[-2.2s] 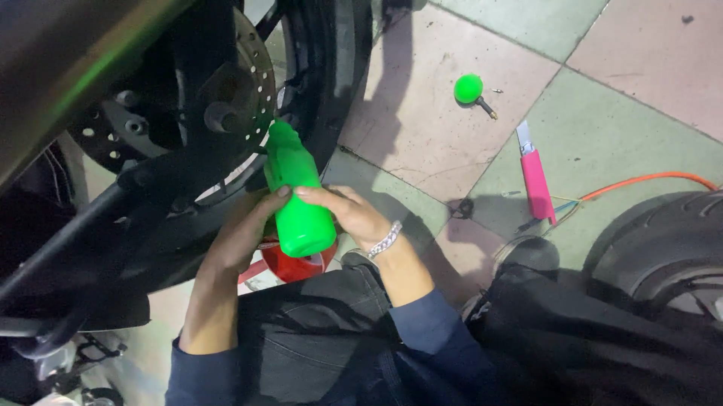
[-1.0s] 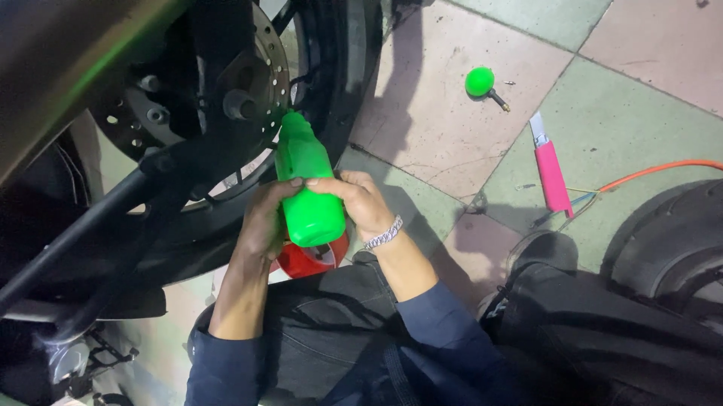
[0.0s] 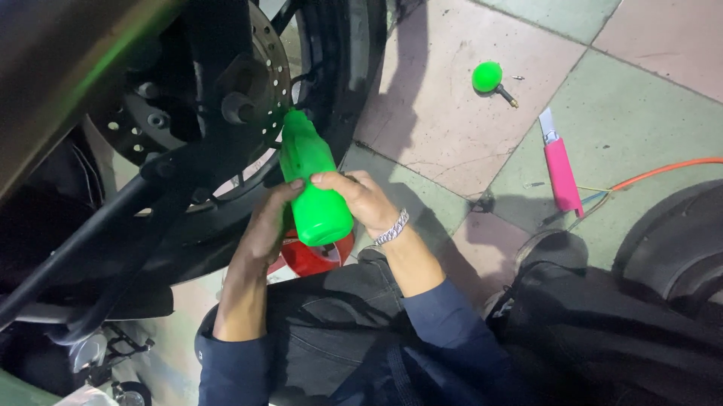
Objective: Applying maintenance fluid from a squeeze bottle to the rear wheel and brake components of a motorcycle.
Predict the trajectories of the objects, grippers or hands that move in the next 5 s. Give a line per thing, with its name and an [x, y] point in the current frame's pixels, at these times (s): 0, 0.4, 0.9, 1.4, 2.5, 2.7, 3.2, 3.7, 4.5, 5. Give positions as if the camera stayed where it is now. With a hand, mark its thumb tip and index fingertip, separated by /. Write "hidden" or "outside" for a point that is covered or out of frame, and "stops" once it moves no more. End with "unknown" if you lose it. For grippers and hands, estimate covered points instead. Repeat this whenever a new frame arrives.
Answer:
green squeeze bottle: [313, 182] [308, 185] [311, 186] [313, 185] [315, 184] [315, 183] [316, 183] [319, 182] [300, 175] [275, 188]
left hand: [304, 182]/[313, 190] [298, 188]/[306, 192] [304, 192]/[308, 189] [307, 189]/[312, 186] [307, 193]/[314, 190] [307, 193]/[313, 190] [308, 194]/[313, 191] [313, 194]/[318, 191] [262, 169]/[295, 174] [246, 186]/[273, 173]
right hand: [310, 179]/[319, 196] [311, 187]/[318, 198] [315, 190]/[323, 198] [319, 187]/[326, 193] [322, 187]/[331, 194] [322, 187]/[331, 193] [323, 189]/[333, 194] [325, 188]/[337, 194] [302, 162]/[315, 183] [249, 226]/[295, 164]

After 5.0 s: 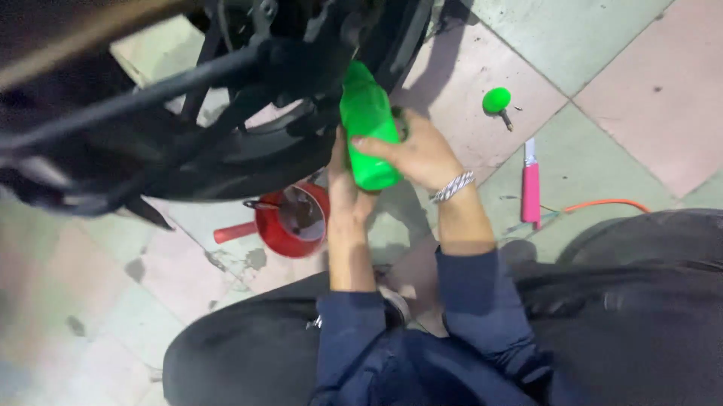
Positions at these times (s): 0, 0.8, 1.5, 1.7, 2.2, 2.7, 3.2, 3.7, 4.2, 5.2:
green squeeze bottle: [368, 129] [345, 129] [372, 108] [374, 98] [379, 91] [387, 84] [382, 80] [385, 70] stops
left hand: [337, 122]/[363, 120] [321, 132]/[355, 122] [346, 123]/[372, 100] [330, 126]/[384, 87] [349, 112]/[383, 78] [363, 103]/[380, 74] [355, 102]/[378, 68] [357, 94]/[382, 61] [362, 91]/[380, 59] [356, 93]/[378, 61]
right hand: [353, 144]/[388, 117] [334, 141]/[373, 119] [370, 114]/[402, 77] [375, 99]/[412, 53] [379, 91]/[401, 62] [386, 80]/[407, 49] [384, 74]/[402, 50] [386, 62]/[409, 35] [388, 56]/[409, 34] [387, 49]/[413, 17]

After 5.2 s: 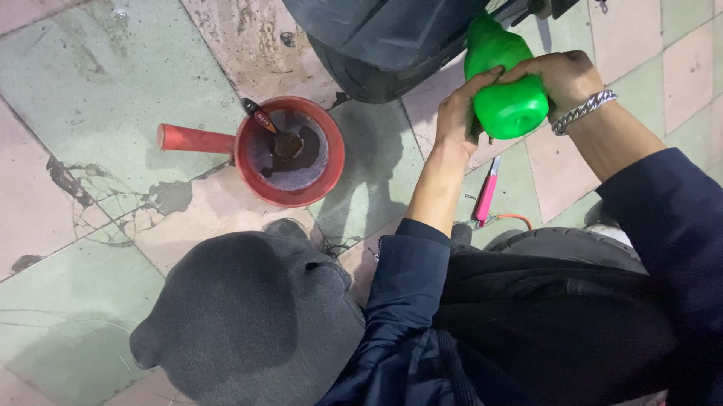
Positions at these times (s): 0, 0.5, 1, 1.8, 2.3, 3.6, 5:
green squeeze bottle: [502, 78] [497, 81] [510, 94] [525, 98] [518, 92] [523, 94] [517, 96]
left hand: [487, 76]/[496, 72] [482, 80]/[489, 76] [504, 91]/[507, 109] [498, 101]/[523, 102] [510, 91]/[509, 110] [504, 98]/[516, 101] [496, 102]/[508, 107]
right hand: [516, 72]/[525, 70] [510, 74]/[522, 73] [515, 113]/[535, 81] [550, 83]/[531, 96] [526, 115]/[544, 104] [532, 95]/[552, 89] [524, 96]/[535, 91]

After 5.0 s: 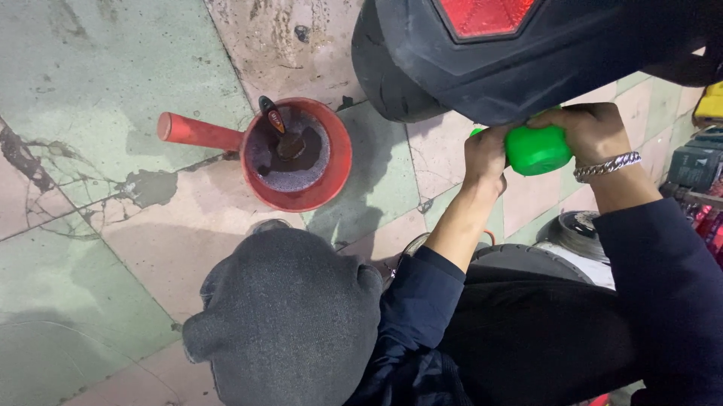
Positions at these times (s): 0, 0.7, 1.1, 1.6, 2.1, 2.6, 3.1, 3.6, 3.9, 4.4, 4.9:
green squeeze bottle: [530, 121] [527, 122] [527, 124] [525, 125] [527, 127] [530, 112] [534, 80] [579, 86] [599, 76] [563, 57] [554, 48]
left hand: [509, 123]/[516, 129] [505, 125]/[511, 128] [503, 130]/[507, 135] [501, 134]/[505, 136] [514, 129]/[520, 134] [531, 99]/[520, 134] [579, 45]/[507, 66] [624, 83]/[549, 73] [651, 64]/[584, 80] [565, 60]/[537, 60] [563, 57]/[542, 50]
right hand: [539, 123]/[547, 119] [535, 124]/[548, 117] [537, 125]/[548, 116] [536, 126]/[547, 120] [536, 134]/[553, 123] [563, 108]/[533, 109] [583, 69]/[543, 74] [615, 77]/[576, 69] [597, 79]/[573, 76] [591, 56]/[565, 61] [576, 48]/[547, 52]

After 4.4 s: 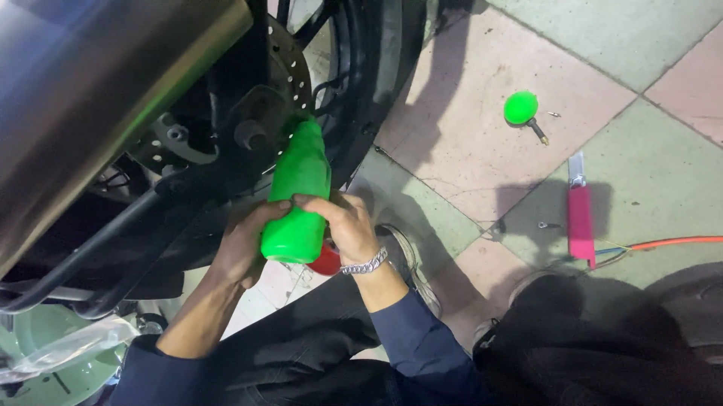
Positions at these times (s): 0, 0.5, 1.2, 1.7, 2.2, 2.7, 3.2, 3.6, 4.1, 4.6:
green squeeze bottle: [299, 193] [277, 208] [255, 218] [252, 218] [247, 220] [247, 219] [246, 219] [246, 220] [252, 217] [257, 212]
left hand: [292, 206]/[291, 209] [275, 223]/[266, 226] [254, 230]/[243, 234] [252, 229]/[241, 232] [249, 235]/[239, 236] [248, 231]/[235, 233] [244, 233]/[232, 234] [242, 234]/[229, 234] [250, 232]/[239, 231] [247, 192]/[248, 216]
right hand: [292, 197]/[298, 199] [273, 211]/[278, 213] [257, 222]/[260, 224] [252, 224]/[255, 225] [250, 225]/[252, 226] [247, 224]/[252, 227] [249, 226]/[253, 228] [250, 228]/[253, 229] [252, 223]/[244, 212] [277, 204]/[256, 195]

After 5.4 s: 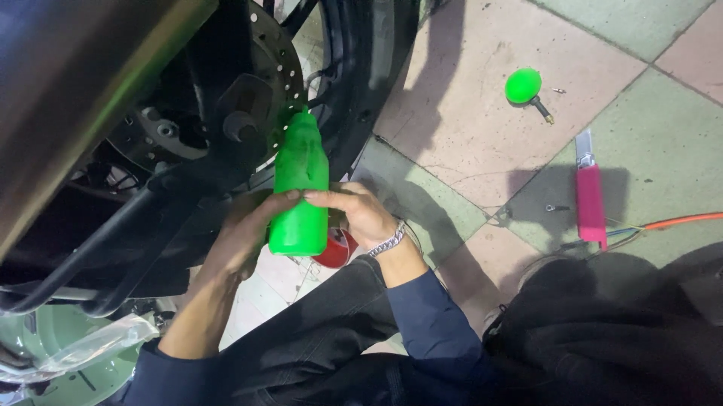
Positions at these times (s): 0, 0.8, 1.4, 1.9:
right hand: [312, 194]/[304, 195] [308, 192]/[314, 185] stops

